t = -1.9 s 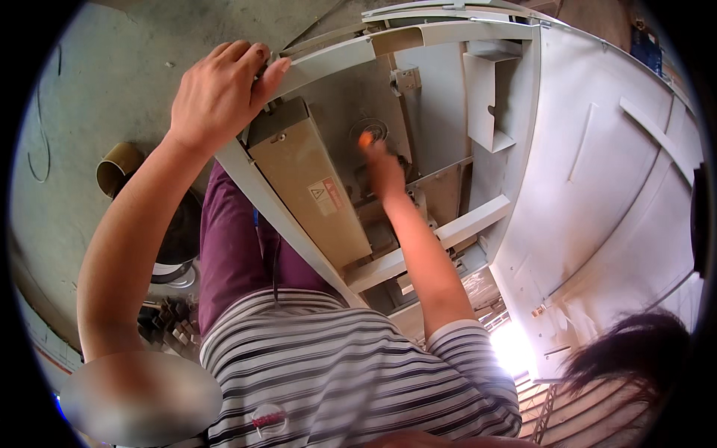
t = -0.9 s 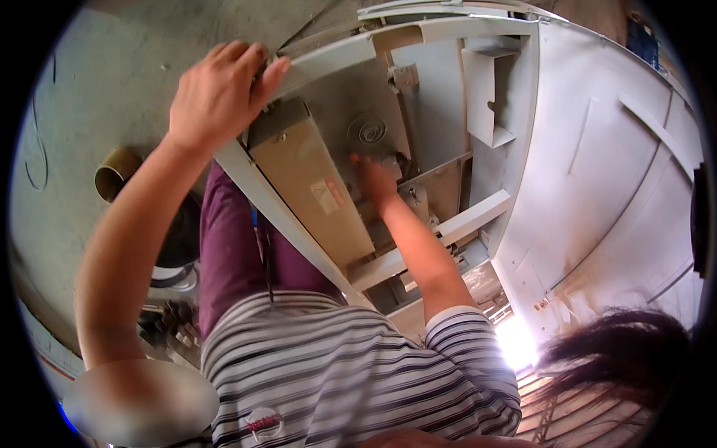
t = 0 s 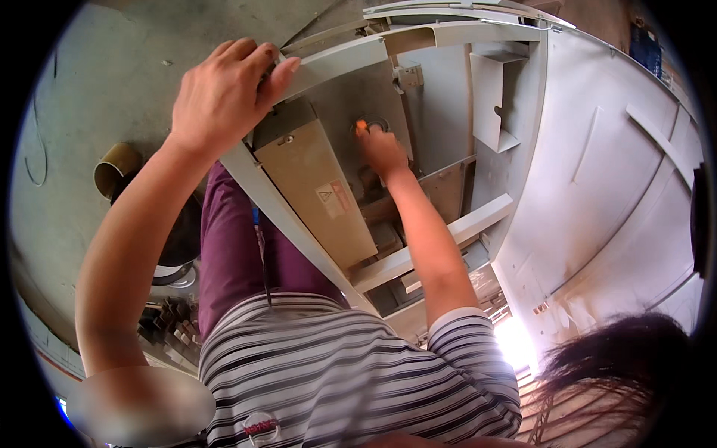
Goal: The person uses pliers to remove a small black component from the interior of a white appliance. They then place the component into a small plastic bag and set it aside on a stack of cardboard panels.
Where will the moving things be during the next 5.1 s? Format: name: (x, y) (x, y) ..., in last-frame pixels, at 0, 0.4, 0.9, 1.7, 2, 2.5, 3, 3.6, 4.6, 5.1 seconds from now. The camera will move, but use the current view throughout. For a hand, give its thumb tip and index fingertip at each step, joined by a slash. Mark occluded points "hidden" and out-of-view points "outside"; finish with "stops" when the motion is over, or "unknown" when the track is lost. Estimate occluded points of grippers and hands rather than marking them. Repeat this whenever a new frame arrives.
orange-handled pliers: (361, 127) (362, 126) (428, 185) (402, 296) (400, 301) (401, 302) (399, 303) (397, 306) stops
left hand: (289, 67)/(267, 66) (287, 64)/(263, 64) (286, 64)/(272, 59) (354, 161)/(354, 159) (355, 162)/(355, 161) (352, 162)/(355, 158) (355, 166)/(360, 162) (370, 155)/(364, 169) (365, 163)/(360, 166) (362, 155)/(359, 163)
right hand: (362, 137)/(368, 147) (362, 142)/(369, 149) (433, 193)/(419, 197) (398, 300)/(386, 292) (396, 303)/(381, 297) (397, 303)/(381, 298) (395, 303)/(378, 299) (393, 304)/(377, 295) stops

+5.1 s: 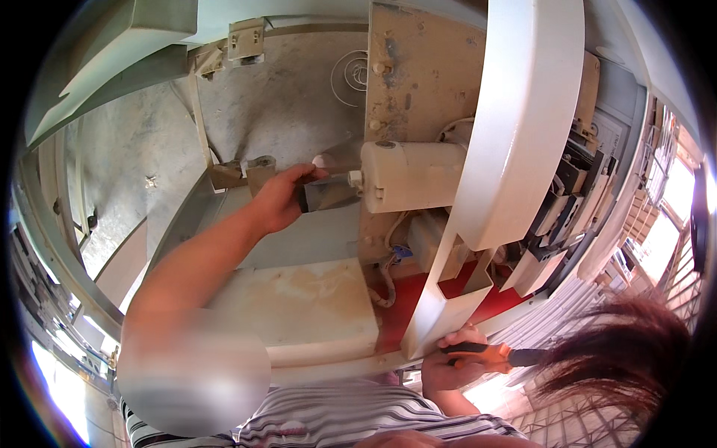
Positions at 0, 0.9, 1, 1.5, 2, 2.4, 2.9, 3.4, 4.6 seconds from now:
orange-handled pliers: (496, 357) (504, 346) (505, 345) (507, 345) (506, 347) (505, 341) (506, 336) (501, 323) (107, 321)
left hand: (311, 165)/(321, 173) (314, 160)/(327, 172) (312, 159)/(327, 170) (321, 167)/(334, 166) (326, 147)/(337, 166) (315, 153)/(328, 167) (309, 150)/(329, 167) (295, 161)/(306, 168) (133, 338)/(115, 334)
right hand: (486, 363)/(454, 341) (504, 356)/(457, 340) (504, 358)/(458, 340) (507, 353)/(458, 342) (504, 354)/(457, 346) (505, 351)/(455, 343) (510, 349)/(458, 342) (501, 348)/(471, 339) (329, 167)/(360, 160)

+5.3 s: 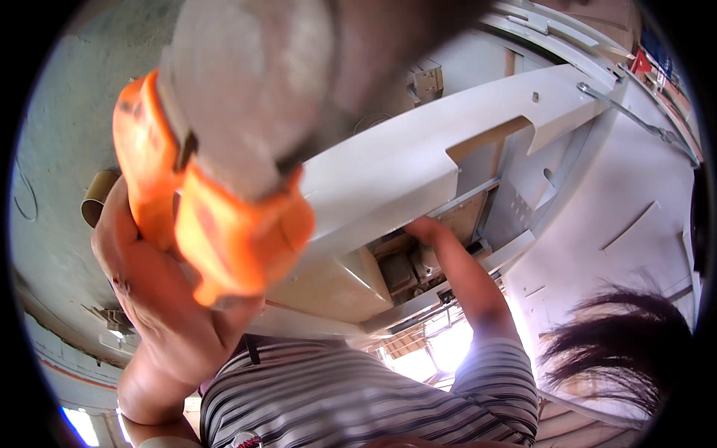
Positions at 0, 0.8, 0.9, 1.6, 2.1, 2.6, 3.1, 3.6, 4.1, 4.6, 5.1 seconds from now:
orange-handled pliers: (224, 179) (322, 186) (304, 175) (279, 106) (246, 95) (235, 93) (207, 125) (241, 70) (265, 76) (430, 272) (427, 313)
left hand: (216, 247)/(133, 158) (233, 251)/(175, 161) (228, 255)/(168, 164) (212, 249)/(166, 150) (209, 222)/(159, 136) (214, 211)/(172, 134) (215, 211)/(171, 135) (221, 200)/(172, 138) (257, 188)/(207, 138) (377, 304)/(409, 269) (424, 267)/(429, 263)
right hand: (386, 214)/(382, 212) (388, 215)/(383, 209) (386, 214)/(381, 204) (381, 213)/(371, 202) (382, 213)/(369, 208) (376, 207)/(367, 204) (373, 212)/(369, 208) (369, 209)/(365, 205) (368, 190)/(362, 184) (421, 344)/(434, 288) (429, 308)/(427, 299)

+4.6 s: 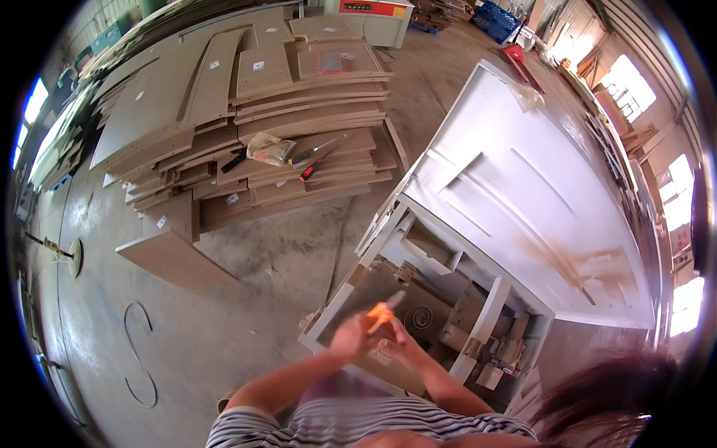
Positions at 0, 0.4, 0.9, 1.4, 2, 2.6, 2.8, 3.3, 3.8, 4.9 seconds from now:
orange-handled pliers: (381, 314) (464, 366) (462, 395) (460, 402) stops
small black ribbed component: hidden hidden hidden (397, 336) (396, 336) (394, 334) (394, 334) (393, 333) (393, 334) (366, 322)
left hand: (374, 337)/(369, 314) (412, 330)/(416, 328) (397, 329)/(397, 326) (398, 337)/(399, 333) (397, 336)/(397, 332) (395, 334)/(395, 329) (394, 335)/(394, 330) (394, 333)/(394, 329) (393, 335)/(393, 329) (372, 326)/(369, 322)
right hand: (386, 334)/(385, 317) (458, 360)/(457, 358) (456, 392)/(461, 388) (456, 396)/(454, 392) (455, 397)/(448, 397) stops

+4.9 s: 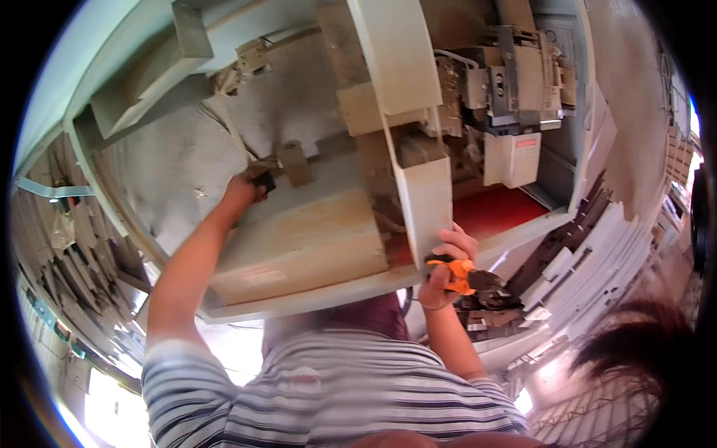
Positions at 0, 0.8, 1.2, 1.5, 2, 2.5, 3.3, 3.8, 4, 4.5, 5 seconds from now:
orange-handled pliers: (460, 277) (340, 435) outside hidden hidden hidden hidden hidden hidden hidden hidden
small black ribbed component: (263, 183) (232, 426) outside outside hidden outside outside outside hidden hidden hidden
left hand: (273, 180)/(269, 173) (214, 437)/(251, 410) outside outside outside outside outside outside unknown
right hand: (441, 265)/(434, 250) (294, 443)/(295, 429) outside unknown

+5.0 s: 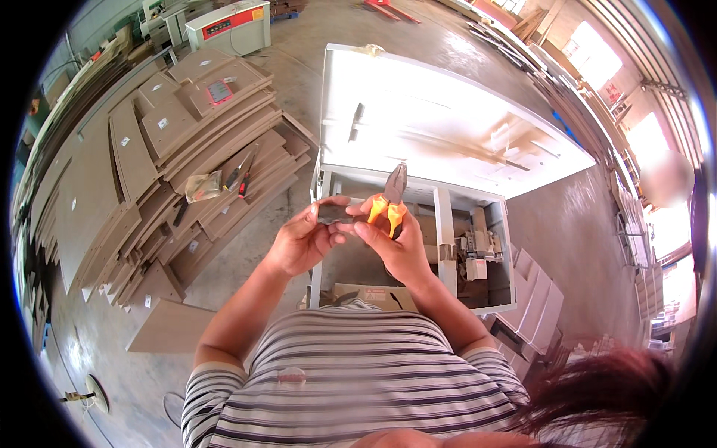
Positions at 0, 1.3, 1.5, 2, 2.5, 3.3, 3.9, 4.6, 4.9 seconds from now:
orange-handled pliers: (389, 206) (375, 235) (374, 246) (365, 268) (345, 270) (332, 259) (316, 256) (293, 220) (316, 178)
small black ribbed component: (335, 214) (344, 256) (346, 265) (340, 276) (321, 277) (321, 270) (302, 262) (275, 226) hidden
small clear plastic bag: (204, 186) (204, 186) (204, 186) (204, 186) (204, 186) (204, 186) (203, 183) (190, 174) (247, 166)
left hand: (310, 205)/(345, 199) (341, 274)/(343, 238) (345, 278)/(346, 250) (340, 285)/(340, 266) (322, 284)/(319, 267) (229, 241)/(230, 241) (193, 189)/(192, 192) (163, 166)/(170, 162) (211, 154)/(226, 153)
right hand: (361, 226)/(365, 210) (351, 261)/(357, 247) (351, 270)/(357, 258) (348, 284)/(351, 277) (326, 292)/(332, 277) (321, 283)/(323, 271) (303, 270)/(309, 263) (279, 237)/(281, 223) (289, 193)/(294, 191)

